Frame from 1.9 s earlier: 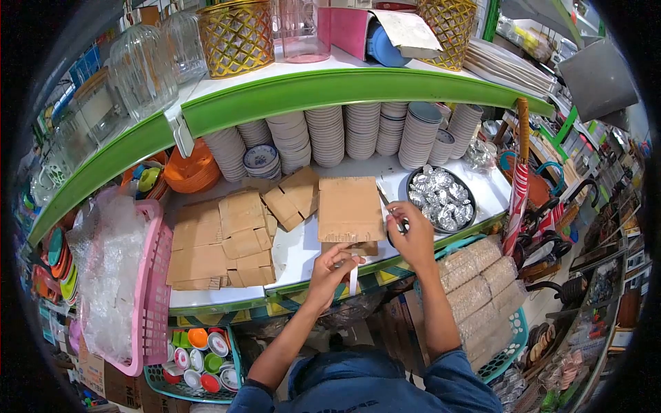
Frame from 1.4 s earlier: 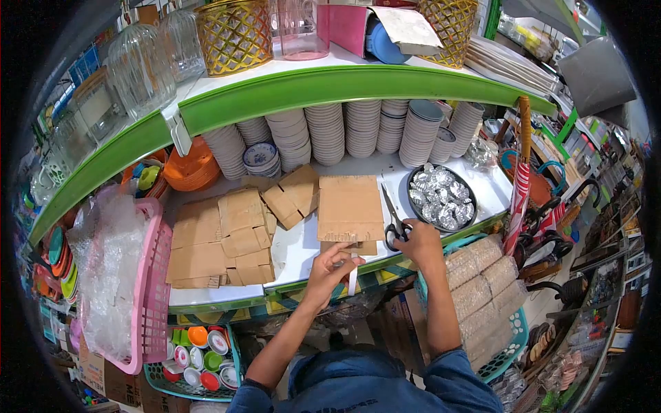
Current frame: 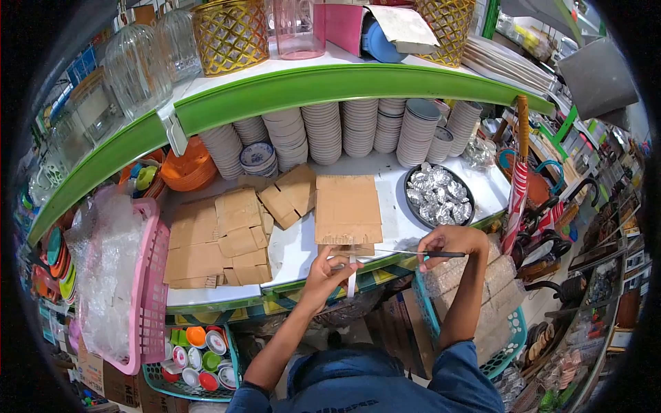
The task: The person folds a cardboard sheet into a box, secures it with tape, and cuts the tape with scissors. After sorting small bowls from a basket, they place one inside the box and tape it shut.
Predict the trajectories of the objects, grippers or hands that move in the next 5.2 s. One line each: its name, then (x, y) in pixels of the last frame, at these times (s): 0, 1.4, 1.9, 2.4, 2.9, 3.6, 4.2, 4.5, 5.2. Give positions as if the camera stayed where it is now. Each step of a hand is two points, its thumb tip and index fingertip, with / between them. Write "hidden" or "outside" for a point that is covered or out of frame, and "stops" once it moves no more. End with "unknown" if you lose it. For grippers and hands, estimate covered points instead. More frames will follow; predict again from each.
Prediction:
small cardboard box: (348, 212) (348, 212) (348, 212) (348, 212) (347, 209) (358, 221) (347, 222) (342, 217) (337, 219)
roll of clear tape: (351, 279) (323, 290) (292, 250) (301, 239) (286, 241) stops
black-handled scissors: (421, 253) (419, 247) (395, 227) (388, 224) (388, 212) stops
left hand: (353, 264)/(346, 245) (338, 283)/(327, 273) (317, 258)/(310, 248) (316, 248)/(307, 223) (320, 240)/(307, 209) (344, 270)/(326, 224) (331, 250)/(303, 207) (323, 241)/(303, 203) (323, 232)/(301, 205)
right hand: (423, 270)/(421, 263) (417, 262)/(409, 260) (391, 234)/(401, 221) (385, 234)/(394, 215) (372, 235)/(368, 185) (381, 228)/(380, 192) (393, 229)/(370, 203) (377, 224)/(366, 197) (356, 231)/(365, 198)

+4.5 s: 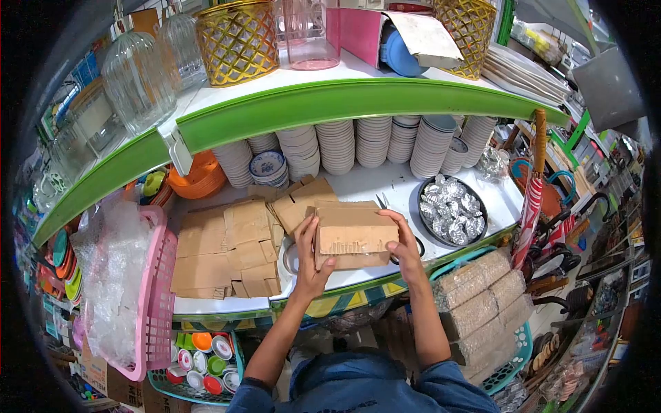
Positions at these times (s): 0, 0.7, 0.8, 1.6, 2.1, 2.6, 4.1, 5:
left hand: (334, 258)/(314, 219) (334, 249)/(313, 220) (333, 249)/(313, 220) (336, 252)/(318, 226) (337, 253)/(319, 227) (342, 260)/(325, 234) (345, 274)/(331, 231) (220, 356)/(205, 339)
right hand: (391, 243)/(380, 213) (368, 248)/(378, 214) (367, 248)/(378, 214) (355, 253)/(375, 217) (356, 255)/(375, 218) (380, 244)/(381, 219) (370, 272)/(373, 232) (236, 347)/(225, 335)

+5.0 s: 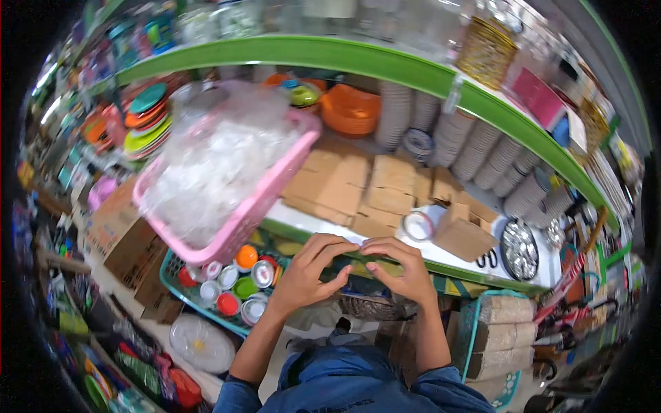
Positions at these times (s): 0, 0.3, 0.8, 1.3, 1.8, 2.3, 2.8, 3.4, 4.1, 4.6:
white bowl with green leaf pattern: hidden hidden (242, 315) (250, 312) (244, 295) (220, 309) (208, 301) (187, 297) stops
white bowl with pink flowers: (211, 292) (211, 292) (211, 292) (211, 292) (211, 292) (211, 292) (211, 292) (211, 292) (211, 290) (209, 279)
left hand: (348, 270)/(352, 247) (248, 291)/(243, 274) (224, 313)/(219, 300) (221, 312)/(215, 298) (207, 308)/(206, 296) (216, 304)/(221, 298) (196, 295)/(204, 290) (170, 295)/(182, 289) stops
right hand: (369, 267)/(366, 252) (271, 289)/(264, 279) (242, 310)/(237, 304) (253, 311)/(245, 302) (247, 288)/(248, 282) (226, 304)/(224, 299) (231, 295)/(228, 293) (212, 301)/(205, 287) (210, 297)/(204, 281) (207, 283)/(210, 284)

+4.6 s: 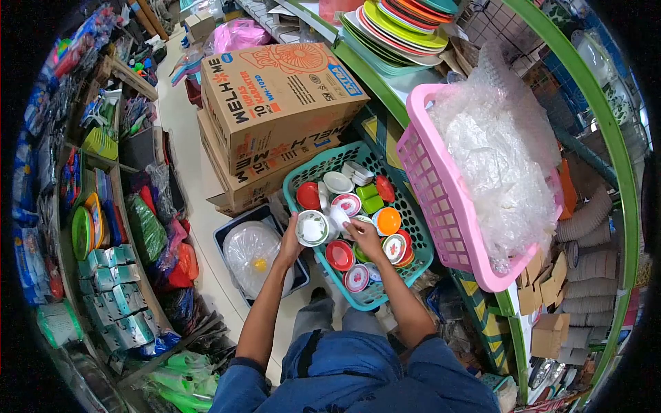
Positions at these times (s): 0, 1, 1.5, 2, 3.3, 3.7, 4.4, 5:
white bowl with pink flowers: (339, 219) (311, 230) (309, 229) (309, 229) hidden hidden hidden hidden
white bowl with green leaf pattern: hidden hidden (331, 231) (330, 231) (308, 230) stops
white bowl with pink flowers: hidden hidden hidden hidden hidden hidden (332, 228) (343, 219)
right hand: (343, 227)/(340, 227) (331, 237)/(334, 221) (330, 238)/(332, 221) (331, 240)/(333, 222) (322, 251)/(313, 244) (333, 234)/(336, 221) (335, 237)/(337, 215) (342, 228)/(344, 219)

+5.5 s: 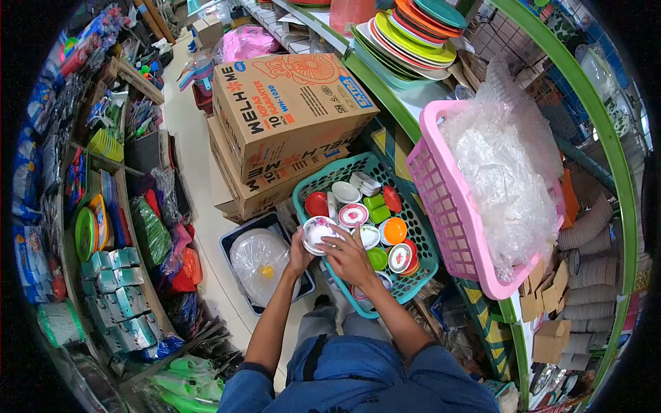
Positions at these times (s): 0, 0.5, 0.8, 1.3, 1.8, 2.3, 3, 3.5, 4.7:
white bowl with green leaf pattern: hidden hidden hidden (343, 238) (337, 228) (322, 242) (436, 303) (509, 366) (568, 354)
left hand: (299, 227)/(318, 224) (308, 235)/(317, 228) (307, 234)/(316, 227) (307, 235)/(316, 228) (301, 225)/(320, 223) (308, 236)/(319, 231) (431, 296)/(436, 284) (516, 360)/(519, 355) (552, 357)/(553, 350)
right hand: (332, 255)/(319, 247) (345, 241)/(349, 230) (339, 247)/(343, 228) (337, 249)/(343, 234) (343, 252)/(337, 240) (326, 267)/(324, 250) (447, 306)/(453, 293) (511, 365)/(512, 355) (573, 354)/(572, 344)

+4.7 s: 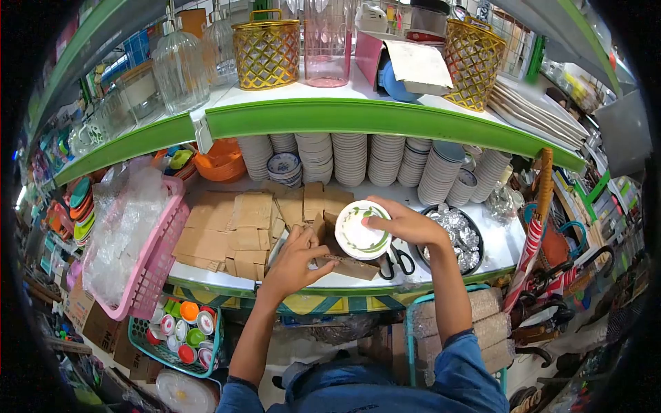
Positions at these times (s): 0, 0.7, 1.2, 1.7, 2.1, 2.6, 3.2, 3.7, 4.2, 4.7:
small cardboard box: (346, 251) (344, 253) (338, 254) (342, 248) (337, 243) (317, 252) stops
white bowl with green leaf pattern: (364, 229) (356, 230) (345, 228) (341, 228) (336, 226) (320, 225) (343, 214) (338, 251) (332, 253) hidden
left hand: (335, 266)/(328, 257) (329, 277)/(316, 248) (323, 281)/(303, 240) (324, 277)/(316, 216) (320, 277)/(307, 216) (335, 264)/(300, 201) (327, 257)/(298, 216) (322, 262)/(289, 219) (323, 264)/(298, 223) (323, 265)/(299, 222)
right hand: (361, 223)/(356, 214) (354, 222)/(351, 216) (343, 220)/(340, 218) (340, 221)/(336, 206) (334, 220)/(330, 208) (322, 220)/(327, 205) (352, 206)/(347, 208) (338, 241)/(343, 232) (324, 231)/(332, 223) (333, 226)/(339, 221)

